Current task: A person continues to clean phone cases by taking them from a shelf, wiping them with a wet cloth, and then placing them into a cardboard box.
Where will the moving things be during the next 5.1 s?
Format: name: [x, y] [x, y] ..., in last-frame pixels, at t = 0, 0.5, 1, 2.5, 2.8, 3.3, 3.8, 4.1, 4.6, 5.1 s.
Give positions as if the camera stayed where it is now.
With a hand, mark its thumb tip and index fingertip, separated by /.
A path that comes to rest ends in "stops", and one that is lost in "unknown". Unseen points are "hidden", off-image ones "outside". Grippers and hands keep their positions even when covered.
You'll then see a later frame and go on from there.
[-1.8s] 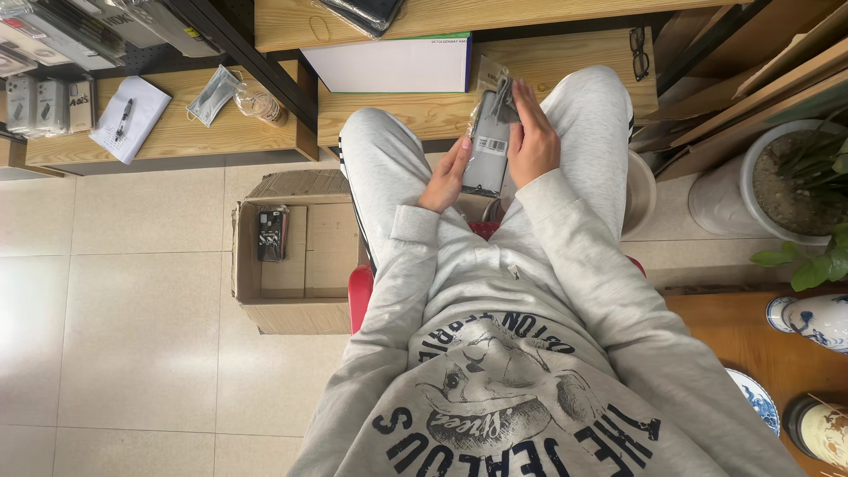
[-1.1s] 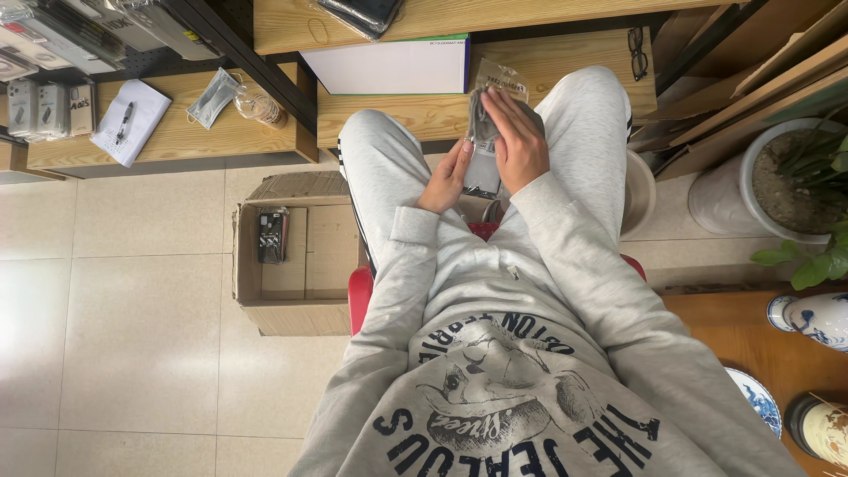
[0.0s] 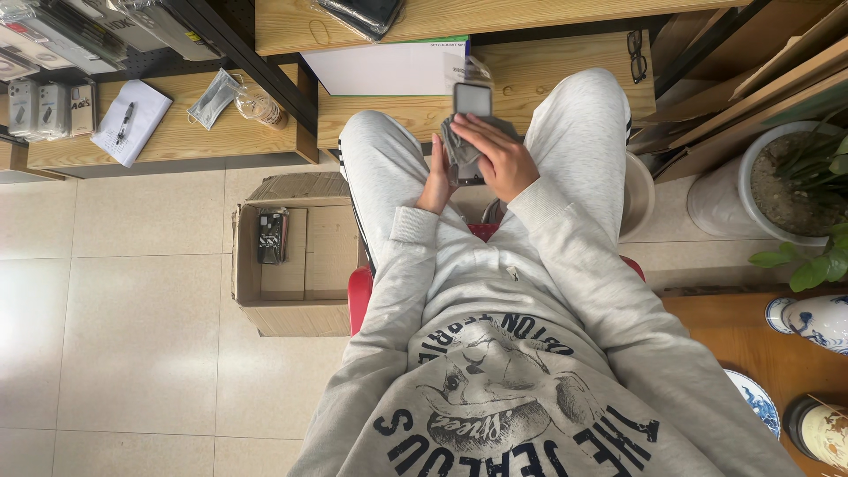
bagged black phone case with yellow sticker: [470, 133] [427, 129] [443, 126] [458, 130] [437, 123] [434, 130] [446, 133] [473, 146] [456, 138] [443, 138]
grey cleaning cloth: [462, 143] [447, 171] [448, 153] [468, 134] [451, 159] [473, 134] [459, 146] [486, 122] [458, 149] [449, 164]
left hand: [437, 129]/[465, 123] [396, 138]/[417, 128] [421, 137]/[446, 130] [448, 134]/[453, 108] [429, 134]/[426, 118] [436, 128]/[427, 117] [436, 133]/[432, 119] [467, 136]/[470, 126] [431, 135]/[444, 128] [405, 131]/[424, 116]
right hand: [485, 148]/[447, 127] [455, 179]/[426, 167] [474, 161]/[441, 139] [484, 140]/[463, 116] [462, 160]/[439, 144] [489, 138]/[471, 117] [483, 153]/[452, 132] [507, 135]/[488, 103] [484, 153]/[448, 133] [471, 167]/[436, 147]

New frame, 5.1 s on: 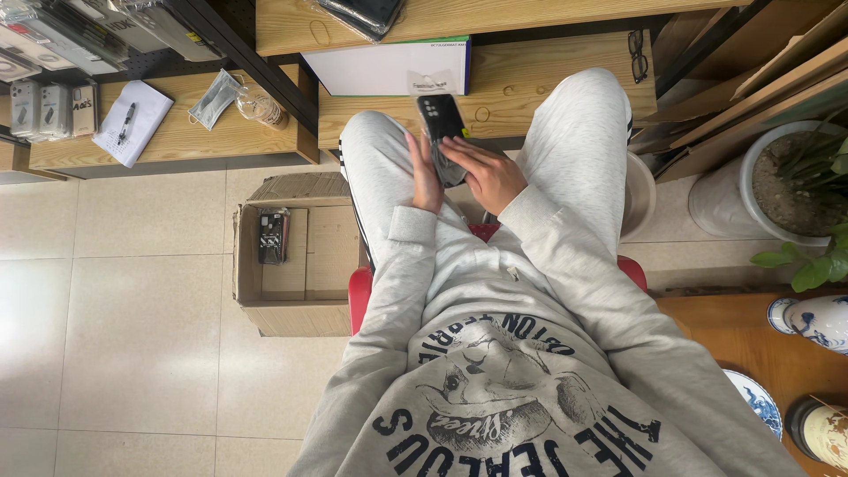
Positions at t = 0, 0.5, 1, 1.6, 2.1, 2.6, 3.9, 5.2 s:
bagged black phone case with yellow sticker: [445, 138] [477, 149] [441, 135] [444, 133] [475, 148] [435, 135] [472, 147] [439, 134]
grey cleaning cloth: [450, 164] [478, 127] [448, 163] [466, 144] [502, 116] [469, 147] [475, 139] [447, 174]
left hand: [407, 131]/[426, 116] [452, 133]/[472, 120] [402, 131]/[423, 112] [435, 132]/[417, 116] [466, 145]/[468, 125] [424, 133]/[411, 118] [454, 141]/[463, 131] [417, 128]/[436, 111]
right hand: [473, 166]/[438, 147] [496, 142]/[476, 107] [474, 166]/[434, 150] [484, 149]/[459, 128] [521, 140]/[503, 97] [474, 149]/[464, 130] [500, 145]/[473, 116] [469, 171]/[430, 167]

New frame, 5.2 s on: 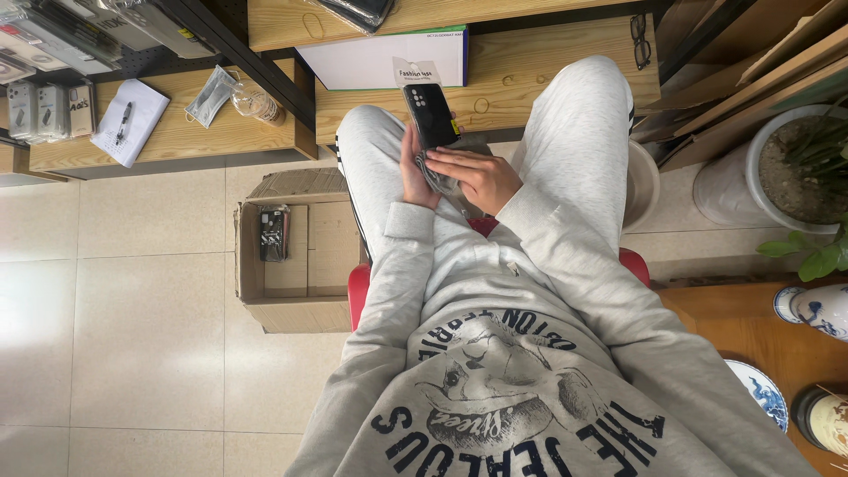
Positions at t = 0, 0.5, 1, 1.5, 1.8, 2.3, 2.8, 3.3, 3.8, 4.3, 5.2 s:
bagged black phone case with yellow sticker: [433, 130] [446, 37] outside outside stops
grey cleaning cloth: [443, 171] [488, 135] [480, 142] [476, 143] [478, 140] [475, 142] [474, 141] [475, 143] [479, 144] [487, 147] [487, 144]
bagged black phone case marked HDK: [354, 7] [354, 7] [354, 7] [354, 7] [354, 7] outside outside [370, 2] [367, 30] [409, 50] [430, 127]
left hand: [411, 124]/[431, 106] [441, 36]/[446, 43] outside outside outside outside/[319, 8] outside [367, 1]/outside [357, 31]/[356, 14] [398, 47]/[398, 27] [418, 123]/[419, 110]
right hand: [465, 168]/[425, 164] [493, 135]/[494, 120] [483, 141]/[480, 125] [479, 144]/[476, 128] [481, 139]/[477, 128] [478, 142]/[474, 131] [477, 138]/[475, 128] [481, 140]/[480, 126] [482, 140]/[480, 126] [490, 142]/[490, 127] [489, 140]/[490, 124]

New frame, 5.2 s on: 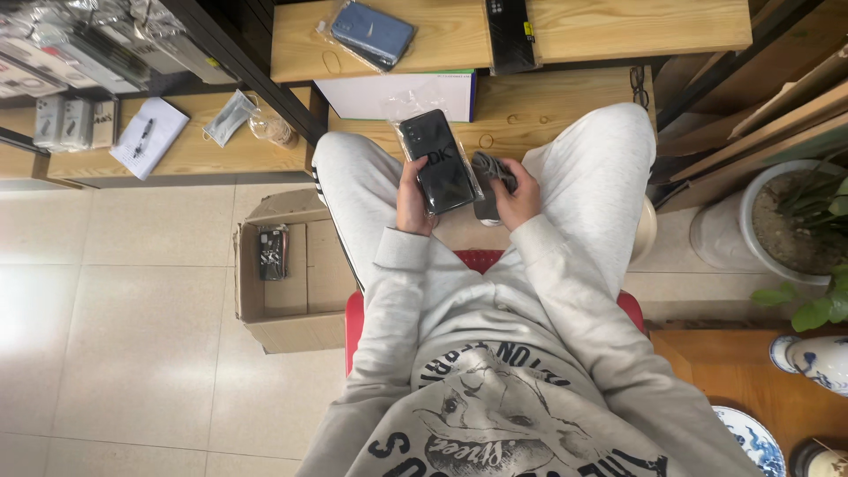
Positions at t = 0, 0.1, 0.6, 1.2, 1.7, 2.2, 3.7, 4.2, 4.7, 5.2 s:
grey cleaning cloth: [490, 180] [496, 175] [486, 174] [472, 203] [476, 188] [499, 169] [517, 174] [477, 194] stops
bagged black phone case marked HDK: [437, 160] [448, 167] [460, 166] [447, 164] [468, 171] [485, 183] [485, 193] [476, 183] stops
left hand: [427, 157]/[428, 145] [434, 161]/[433, 146] [438, 166]/[435, 154] [420, 164]/[429, 157] [447, 161]/[456, 152] [469, 166]/[483, 156] [485, 177]/[489, 155] [458, 164]/[473, 153] [452, 162]/[478, 153] [447, 161]/[480, 154]
right hand: [493, 177]/[494, 162] [497, 174]/[503, 159] [499, 184]/[490, 159] [490, 214]/[460, 206] [502, 198]/[473, 177] [513, 182]/[497, 157] [523, 189]/[519, 158] [488, 201]/[477, 185] [498, 200]/[478, 181] [496, 202]/[473, 185]

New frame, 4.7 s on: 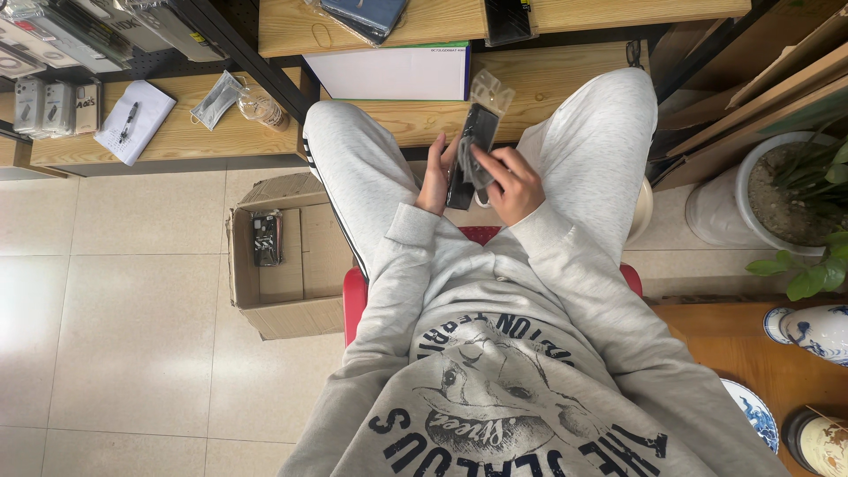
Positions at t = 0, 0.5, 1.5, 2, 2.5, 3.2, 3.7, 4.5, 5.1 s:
grey cleaning cloth: [474, 164] [473, 166] [497, 149] [514, 143] [511, 143] [479, 162] [518, 141] [477, 166] [456, 185]
bagged black phone case marked HDK: [472, 156] [470, 156] [479, 166] [486, 168] [479, 161] [447, 141] [476, 162] [441, 140] [442, 145]
left hand: [447, 133]/[473, 124] [442, 132]/[475, 125] [465, 131]/[504, 130] [489, 142]/[497, 139] [477, 147]/[484, 128] [428, 127]/[433, 117] [461, 140]/[468, 131] [416, 126]/[432, 123] [419, 130]/[451, 119]
right hand: [494, 170]/[473, 150] [492, 173]/[468, 154] [515, 161]/[498, 129] [524, 161]/[517, 119] [523, 157]/[514, 122] [496, 163]/[473, 147] [530, 147]/[522, 121] [493, 164]/[473, 151] [481, 185]/[448, 173]

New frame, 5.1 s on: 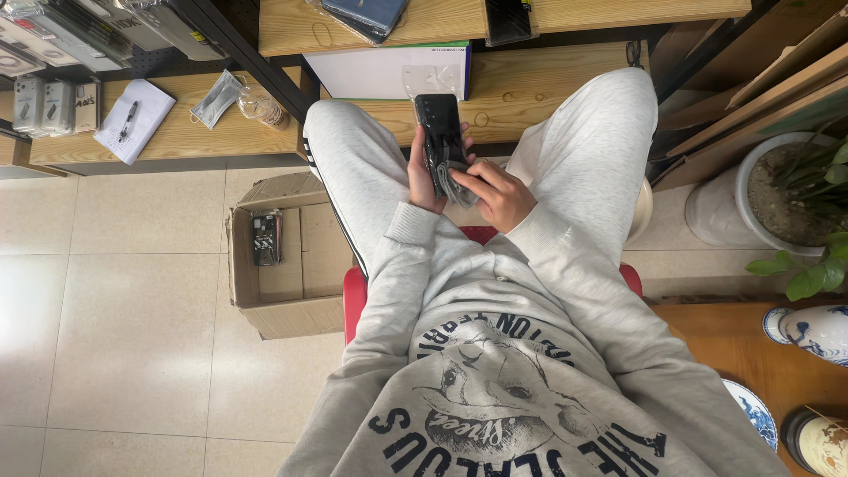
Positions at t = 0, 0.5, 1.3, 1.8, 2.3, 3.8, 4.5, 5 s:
grey cleaning cloth: [457, 184] [455, 188] [489, 153] [476, 163] [479, 162] [517, 141] [461, 179] [474, 161]
bagged black phone case marked HDK: [443, 144] [442, 148] [474, 163] [468, 157] [470, 160] [485, 170] [456, 149] [467, 152]
left hand: [420, 129]/[451, 118] [417, 131]/[443, 119] [473, 150]/[488, 126] [467, 142]/[479, 118] [470, 141]/[483, 127] [494, 158]/[502, 140] [439, 126]/[449, 121] [443, 135]/[450, 119]
right hand: [482, 185]/[448, 173] [479, 186]/[443, 175] [514, 166]/[492, 132] [499, 172]/[474, 146] [504, 172]/[477, 146] [526, 157]/[520, 116] [483, 180]/[453, 166] [496, 171]/[471, 149]

